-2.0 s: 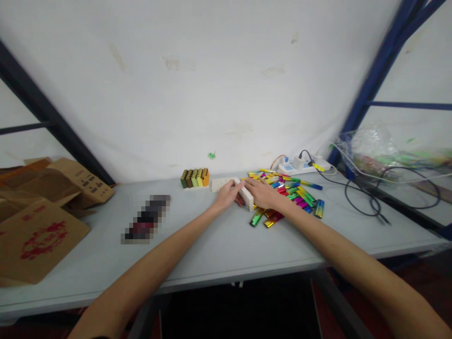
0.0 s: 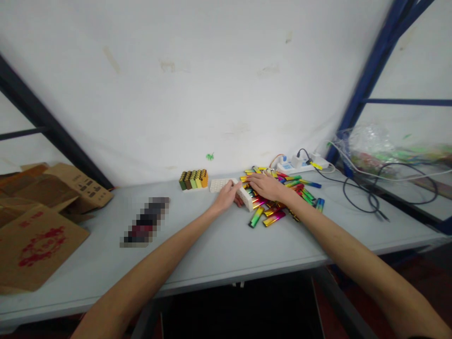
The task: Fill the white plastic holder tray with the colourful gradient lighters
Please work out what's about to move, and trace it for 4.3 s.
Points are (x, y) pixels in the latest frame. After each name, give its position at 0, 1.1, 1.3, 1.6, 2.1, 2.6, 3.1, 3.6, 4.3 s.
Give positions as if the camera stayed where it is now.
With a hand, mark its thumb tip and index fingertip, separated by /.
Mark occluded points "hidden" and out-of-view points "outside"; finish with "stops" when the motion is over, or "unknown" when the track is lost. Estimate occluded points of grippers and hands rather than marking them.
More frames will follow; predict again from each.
white plastic holder tray: (244, 197) (233, 199) (224, 203) (210, 207) (209, 209) (196, 203) (205, 198) (215, 193) (221, 193)
white plastic holder tray: (219, 186) (219, 186) (219, 186) (219, 186) (224, 189) (211, 205) (214, 210) (222, 207) (224, 209)
left hand: (244, 181)/(239, 188) (233, 187)/(228, 192) (221, 199)/(216, 199) (207, 216)/(205, 209) (202, 220)/(204, 213) (194, 199)/(197, 199) (204, 223)/(206, 210) (214, 223)/(212, 206) (213, 222)/(213, 206)
right hand: (250, 184)/(245, 183) (246, 192)/(239, 186) (245, 192)/(240, 186) (244, 191)/(239, 186) (234, 192)/(235, 193) (230, 212)/(228, 211) (228, 221)/(227, 216) (230, 217)/(227, 194) (251, 190)/(252, 187)

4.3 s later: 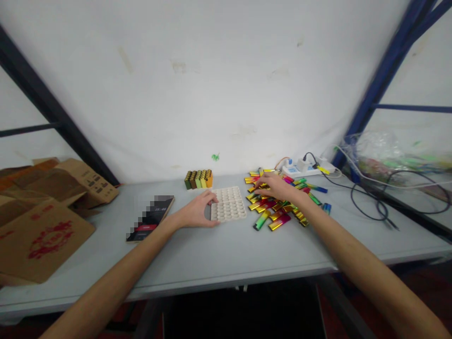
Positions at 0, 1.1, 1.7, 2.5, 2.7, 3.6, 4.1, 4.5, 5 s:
blue-to-gold gradient lighter: hidden (254, 179) (252, 183) (248, 184) (240, 187) (214, 185) stops
left hand: (216, 223)/(217, 206) (220, 228)/(222, 210) (222, 228)/(223, 210) (223, 229)/(223, 208) (224, 225)/(224, 205) (215, 184)/(213, 181) (219, 188)/(219, 184) (222, 195)/(219, 189) (221, 195)/(219, 186)
right hand: (256, 192)/(256, 189) (247, 183)/(249, 185) (242, 181)/(252, 193) (240, 185)/(245, 190) (237, 191)/(235, 189) (234, 205)/(230, 201) (234, 204)/(232, 205) (253, 188)/(250, 187) (255, 186)/(253, 188)

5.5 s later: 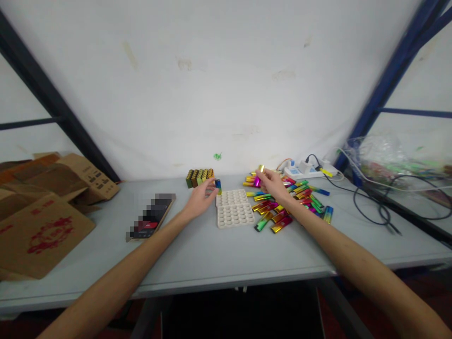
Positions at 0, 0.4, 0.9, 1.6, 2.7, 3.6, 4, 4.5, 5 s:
pink-to-gold gradient lighter: (258, 176) (241, 184) (247, 185) (256, 186) (216, 187) (219, 190) stops
left hand: (218, 189)/(217, 180) (218, 189)/(217, 182) (217, 190)/(216, 182) (214, 185)/(215, 178) (217, 184)/(214, 182) (218, 191)/(218, 186) (221, 191)/(217, 191) (216, 185)/(213, 191) (213, 186)/(211, 194)
right hand: (255, 171)/(261, 183) (245, 188)/(245, 184) (240, 191)/(244, 192) (248, 185)/(257, 194) (243, 192)/(240, 185) (253, 184)/(250, 187) (261, 187)/(260, 186) (255, 193)/(256, 194) unknown

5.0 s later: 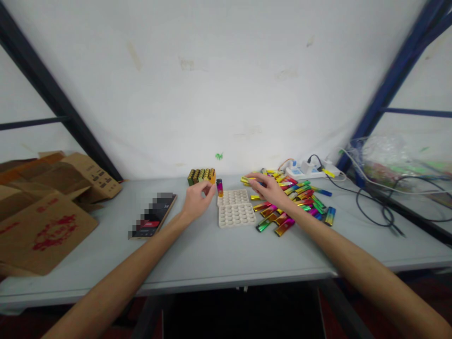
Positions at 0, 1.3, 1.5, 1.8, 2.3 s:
blue-to-gold gradient lighter: hidden (260, 181) (257, 181) (250, 182) (247, 183)
left hand: (215, 186)/(213, 193) (230, 230)/(233, 203) (229, 225)/(231, 203) stops

